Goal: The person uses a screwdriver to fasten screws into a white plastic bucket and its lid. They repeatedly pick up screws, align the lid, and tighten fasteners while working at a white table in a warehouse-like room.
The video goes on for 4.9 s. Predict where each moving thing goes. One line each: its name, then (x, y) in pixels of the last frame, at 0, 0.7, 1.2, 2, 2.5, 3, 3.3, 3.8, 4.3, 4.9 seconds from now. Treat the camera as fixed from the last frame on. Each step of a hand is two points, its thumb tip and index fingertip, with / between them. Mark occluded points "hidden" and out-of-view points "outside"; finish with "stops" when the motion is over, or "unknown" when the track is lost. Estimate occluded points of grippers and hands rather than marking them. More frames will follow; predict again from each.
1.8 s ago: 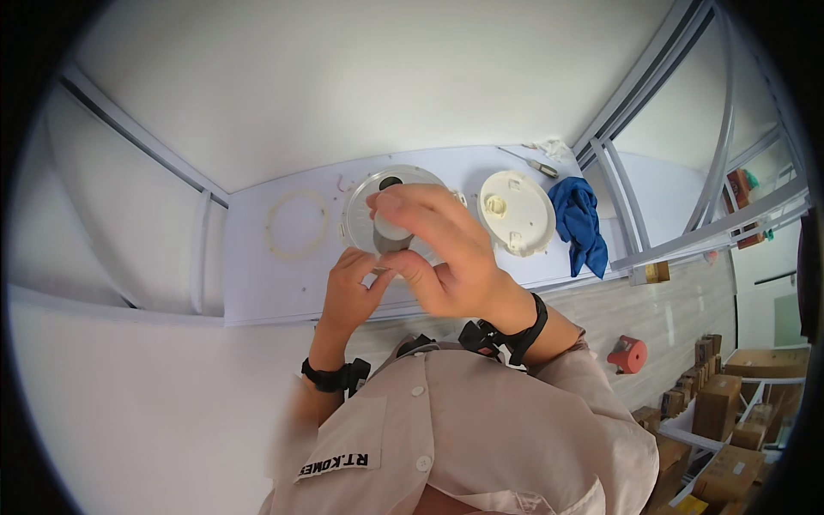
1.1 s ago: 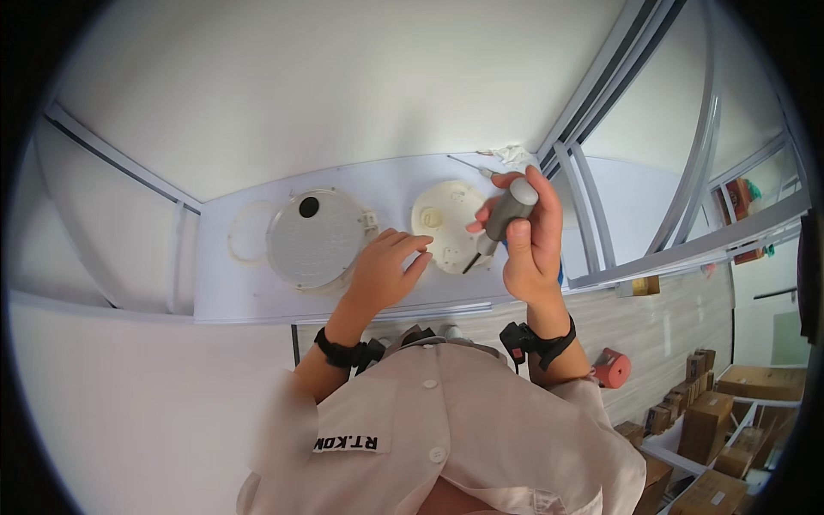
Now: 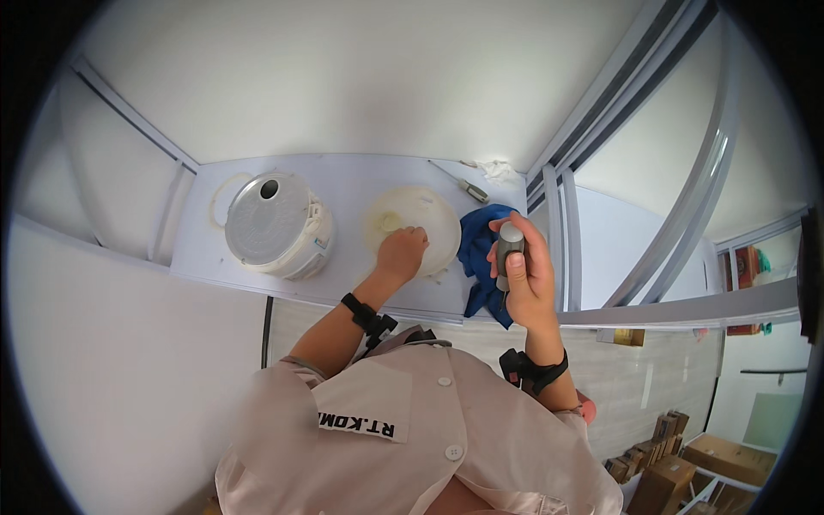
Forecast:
large gray-handled screwdriver: (509, 257) (492, 229) (490, 231) (428, 260) (406, 249) (282, 222) (257, 223) (259, 219) (258, 221) (262, 214)
left hand: (426, 244)/(421, 244) (396, 258)/(405, 251) (400, 266)/(402, 252) (371, 253)/(370, 239) (379, 263)/(378, 253) (311, 262)/(304, 254) (295, 257)/(288, 250) stops
right hand: (511, 252)/(507, 212) (540, 219)/(563, 189) (541, 220)/(564, 190) (425, 292)/(486, 247) (414, 276)/(450, 222) (290, 242)/(268, 180) (264, 238)/(245, 181) (265, 237)/(247, 185) (263, 235)/(245, 186) (263, 230)/(256, 174)

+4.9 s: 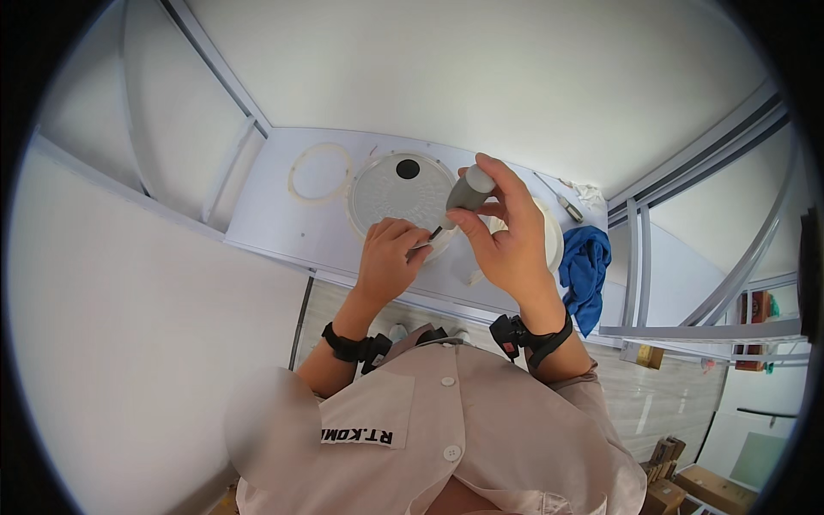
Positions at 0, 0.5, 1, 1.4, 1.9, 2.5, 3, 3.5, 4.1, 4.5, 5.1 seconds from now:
large gray-handled screwdriver: (462, 200) (452, 193) (456, 204) (450, 207) (449, 207) (436, 215) (445, 216) (452, 222) (456, 209) (458, 221) (451, 225)
right hand: (449, 215)/(471, 156) (427, 208)/(455, 150) (433, 208)/(457, 137) (453, 209)/(442, 152) (445, 209)/(446, 158) (430, 230)/(428, 181) (444, 226)/(444, 179) (456, 233)/(458, 186) (449, 233)/(461, 181) (451, 241)/(465, 191) (443, 255)/(463, 196)

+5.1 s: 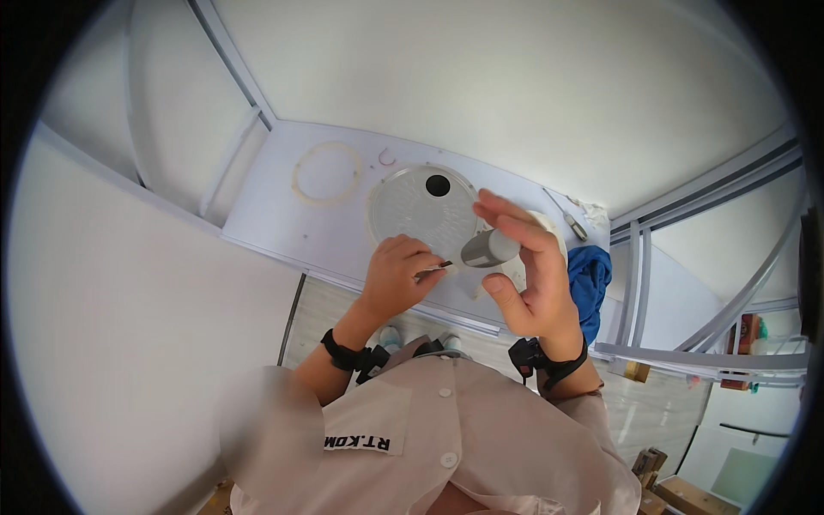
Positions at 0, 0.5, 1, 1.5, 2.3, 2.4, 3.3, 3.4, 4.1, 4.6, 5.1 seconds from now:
large gray-handled screwdriver: (479, 252) (468, 260) (472, 263) (473, 251) (513, 239) (522, 242) (591, 295) (596, 296) (604, 291) (596, 295) (540, 328)
round white plastic lid: (523, 255) (523, 255) (523, 255) (523, 255) (523, 255) (523, 255) (536, 255) (533, 254) (553, 242) (597, 246) (596, 256)
left hand: (439, 273)/(437, 266) (439, 272)/(436, 266) (443, 273)/(439, 266) (439, 273)/(436, 267) (438, 265)/(436, 260) (439, 265)/(437, 260) (501, 299)/(515, 295) (500, 296)/(510, 294) (524, 275)/(525, 278) (546, 285)/(541, 287) (528, 306)/(528, 313)
right hand: (466, 280)/(496, 225) (455, 281)/(474, 224) (453, 286)/(474, 238) (457, 271)/(476, 218) (492, 254)/(530, 192) (508, 255)/(547, 193) (571, 292)/(578, 276) (576, 293)/(583, 278) (586, 288)/(591, 275) (592, 268)/(594, 265) (551, 272)/(544, 246)

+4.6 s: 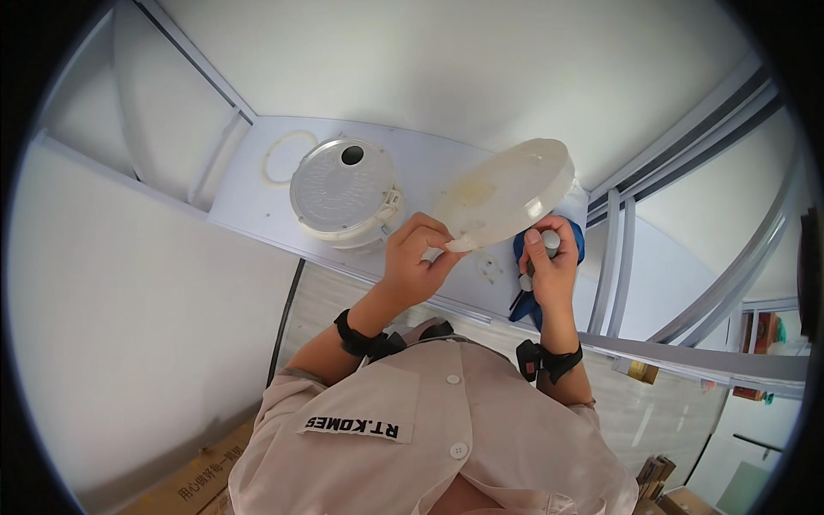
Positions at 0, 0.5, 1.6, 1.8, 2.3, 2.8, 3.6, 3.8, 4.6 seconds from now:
large gray-handled screwdriver: (534, 264) (475, 302) (444, 238) (448, 230) (451, 219) (450, 220) (496, 238) (501, 246) (545, 242)
round white plastic lid: (502, 196) (482, 203) (359, 185) (345, 178) (345, 185) (344, 187) (408, 181) (434, 194) (474, 225)
left hand: (461, 249)/(446, 248) (432, 270)/(422, 275) (347, 240)/(346, 191) (334, 211)/(312, 173) (328, 204)/(303, 180) (324, 202)/(303, 188) (384, 225)/(348, 166) (409, 237)/(397, 188) (439, 258)/(451, 262)
right hand: (525, 231)/(532, 229) (484, 239)/(482, 212) (404, 215)/(442, 175) (410, 204)/(436, 168) (421, 193)/(438, 172) (421, 199)/(433, 173) (477, 210)/(494, 185) (483, 218)/(503, 191) (513, 244)/(534, 226)

